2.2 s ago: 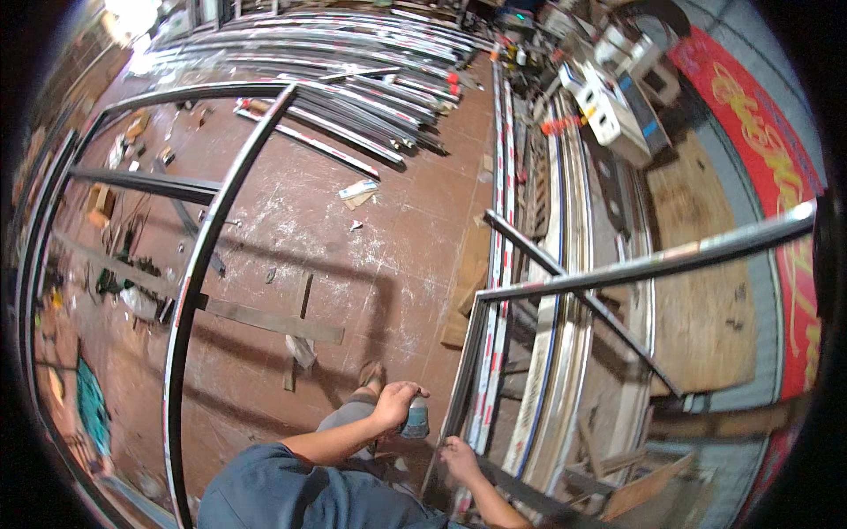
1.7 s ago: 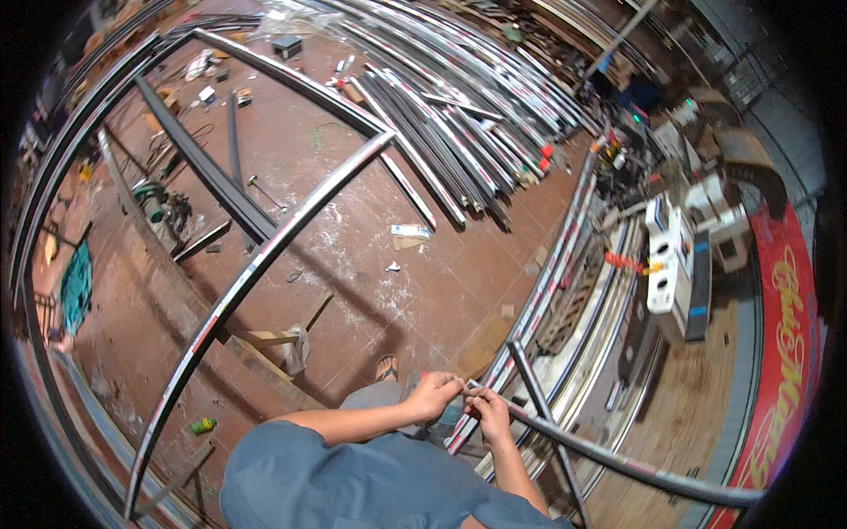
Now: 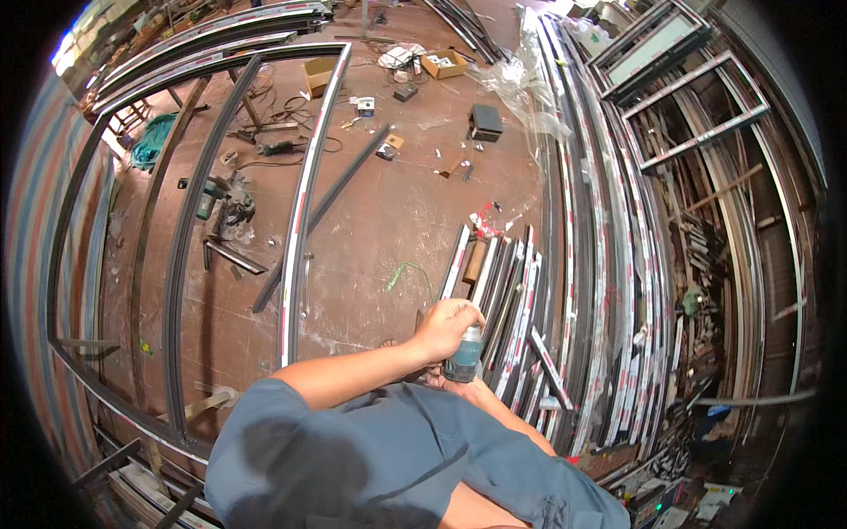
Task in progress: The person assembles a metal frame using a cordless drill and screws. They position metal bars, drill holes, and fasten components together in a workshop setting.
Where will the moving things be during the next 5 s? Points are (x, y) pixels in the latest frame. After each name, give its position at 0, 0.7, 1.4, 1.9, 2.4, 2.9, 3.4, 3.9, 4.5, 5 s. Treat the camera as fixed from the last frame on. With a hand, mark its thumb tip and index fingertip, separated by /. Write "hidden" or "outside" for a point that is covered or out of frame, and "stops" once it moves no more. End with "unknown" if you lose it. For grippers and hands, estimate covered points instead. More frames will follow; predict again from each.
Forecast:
teal cordless drill: (462, 354) (449, 122) (419, 62) (390, 46) (409, 80) (412, 101) stops
small white and blue screw box: (365, 106) (365, 106) (365, 106) (365, 106) (365, 106) (364, 104) (368, 102) (378, 106) (382, 99) (382, 99)
left hand: (475, 313)/(479, 327) (442, 79)/(455, 87) (400, 35)/(410, 37) (384, 45)/(390, 49) (405, 79)/(411, 82) (412, 93)/(415, 96) stops
right hand: (446, 345)/(432, 352) (451, 127)/(439, 137) (422, 74)/(419, 86) (413, 87)/(415, 94) (382, 96)/(383, 96) (370, 103)/(370, 102) (380, 104)/(375, 103) (392, 106)/(391, 105) (403, 109)/(404, 107) (379, 120)/(378, 121)

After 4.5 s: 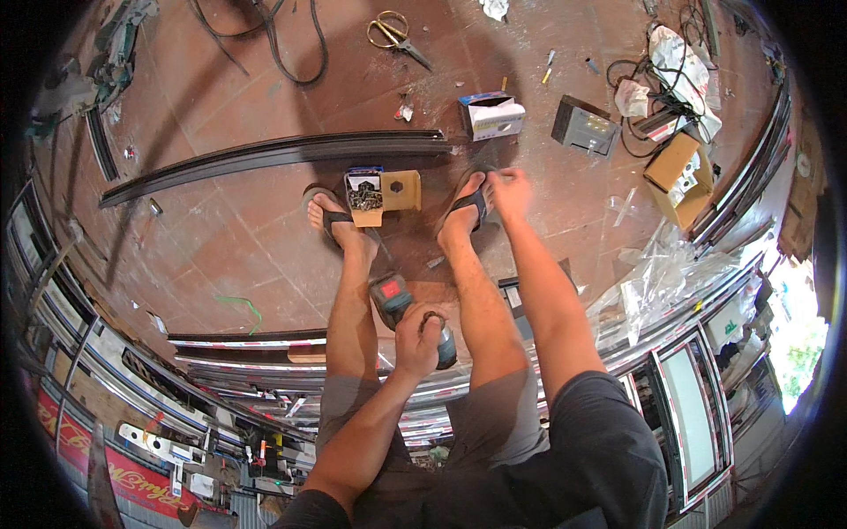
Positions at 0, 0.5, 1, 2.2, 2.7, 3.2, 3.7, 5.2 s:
teal cordless drill: (414, 321) (412, 319) (410, 320) (402, 315) (399, 348) (440, 393) (543, 349) (547, 354)
long black metal bar: (271, 152) (265, 152) (255, 114) (248, 128) stops
left hand: (437, 319)/(443, 317) (433, 321)/(438, 319) (435, 319)/(441, 318) (436, 308)/(438, 306) (449, 367)/(444, 353) (463, 388)/(458, 382) (553, 355)/(543, 353) (562, 359)/(550, 354)
right hand: (493, 173)/(506, 166) (428, 131)/(428, 128) (426, 72)/(425, 72) (443, 249)/(437, 245) (445, 334)/(441, 326) (533, 257)/(534, 245) (564, 143)/(561, 153) (594, 113)/(591, 106)

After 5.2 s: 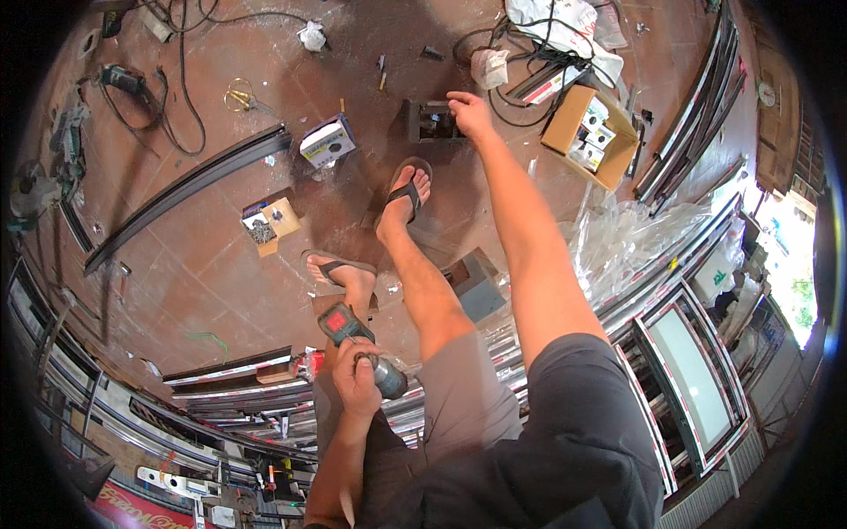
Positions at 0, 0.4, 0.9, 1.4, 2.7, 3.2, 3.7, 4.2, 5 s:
teal cordless drill: (363, 353) (334, 372) (267, 440) (348, 444) (415, 441) (327, 471) (272, 475) (224, 474) (148, 454)
left hand: (368, 358)/(378, 354) (319, 374)/(336, 366) (249, 446)/(263, 432) (331, 440)/(341, 432) (383, 454)/(391, 439) (302, 481)/(306, 466) (288, 469)/(304, 463) (209, 474)/(215, 465) (132, 441)/(138, 440)
right hand: (446, 101)/(446, 95) (444, 166)/(464, 153) (493, 416)/(489, 406) (536, 378)/(555, 356) (429, 326)/(451, 277) (273, 437)/(282, 410) (137, 514)/(120, 515) (114, 465)/(92, 438) unknown

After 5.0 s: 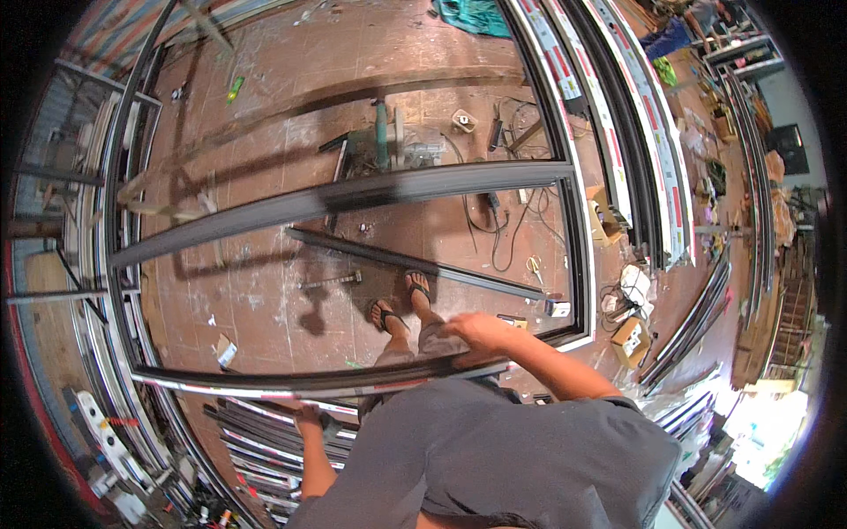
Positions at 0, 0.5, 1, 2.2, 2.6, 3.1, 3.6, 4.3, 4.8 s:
teal cordless drill: (322, 422) (340, 430) (360, 439) hidden (361, 467) (336, 474) (305, 469) (210, 440) (161, 415)
large metal frame with crossbar: (344, 196) (389, 190) (370, 188) (297, 194) (275, 205) (227, 277) (151, 304) (199, 397) (199, 397)
left hand: (309, 400)/(314, 403) (346, 437)/(345, 437) (358, 437)/(359, 436) (362, 439)/(368, 446) (346, 454)/(355, 453) (323, 465)/(332, 465) (295, 457)/(296, 451) (236, 442)/(243, 442) (158, 393)/(167, 395)
right hand: (462, 357)/(444, 331) (420, 197)/(428, 164) (417, 189)/(426, 158) (412, 185)/(431, 152) (372, 249)/(383, 214) (302, 384)/(303, 354) (244, 388)/(236, 354) (184, 365)/(185, 342) (211, 394)/(228, 389)

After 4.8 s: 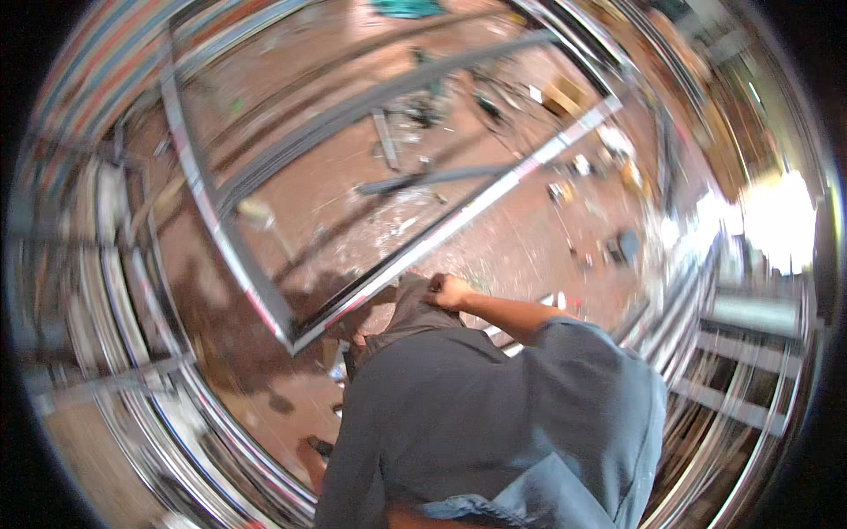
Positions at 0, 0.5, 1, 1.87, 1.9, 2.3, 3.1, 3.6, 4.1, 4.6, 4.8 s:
teal cordless drill: (320, 447) hidden hidden hidden hidden hidden (355, 371) (388, 334) (420, 297) (493, 234) (539, 208)
left hand: (304, 414)/(315, 413) (292, 337)/(297, 344) (316, 328)/(314, 334) (355, 354)/(349, 353) (355, 357)/(348, 356) (362, 380)/(356, 378) (366, 384)/(360, 381) (378, 342)/(368, 344) (431, 289)/(420, 295) (507, 228)/(500, 232) (549, 202)/(543, 209)
right hand: (419, 299)/(431, 288) (424, 318)/(443, 303) (444, 348)/(456, 354) (472, 334)/(481, 328) (463, 328)/(470, 321) (402, 334)/(399, 330) (402, 345)/(400, 340) (459, 361)/(459, 365) (492, 350)/(482, 354) (558, 316)/(546, 325) (588, 286)/(577, 299)

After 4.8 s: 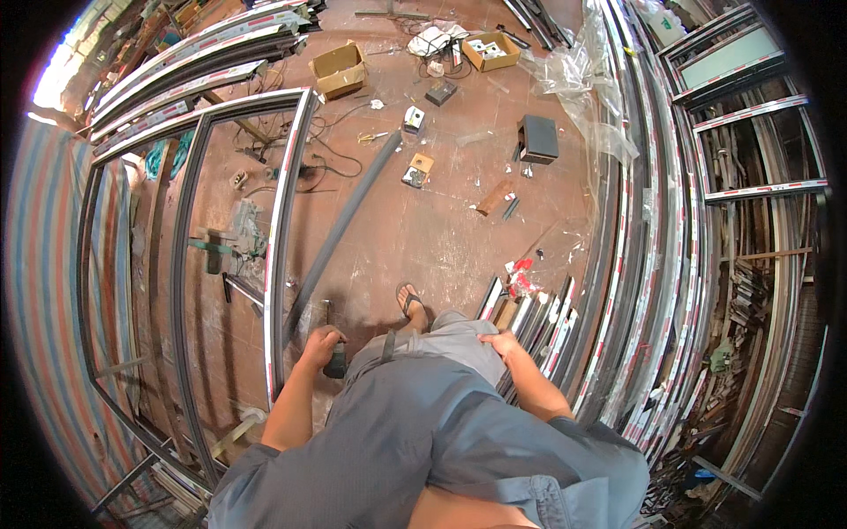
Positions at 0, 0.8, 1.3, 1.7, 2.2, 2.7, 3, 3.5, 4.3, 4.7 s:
teal cordless drill: (333, 357) (351, 293) (387, 202) (380, 219) (392, 226) (400, 211) (395, 198) (391, 133) (441, 103) (429, 170)
left hand: (337, 338)/(343, 342) (352, 276)/(355, 290) (396, 179)/(398, 193) (386, 199)/(389, 210) (395, 207)/(396, 220) (398, 195)/(404, 208) (396, 179)/(399, 190) (387, 122)/(393, 129) (431, 103)/(437, 104) (417, 179)/(420, 176)
right hand: (475, 336)/(482, 343) (508, 222)/(521, 231) (518, 208)/(518, 223) (537, 205)/(527, 218) (542, 198)/(539, 196) (531, 186)/(528, 183) (545, 168)/(542, 166) (482, 75)/(483, 76) (433, 90)/(435, 91) (326, 137)/(341, 161)

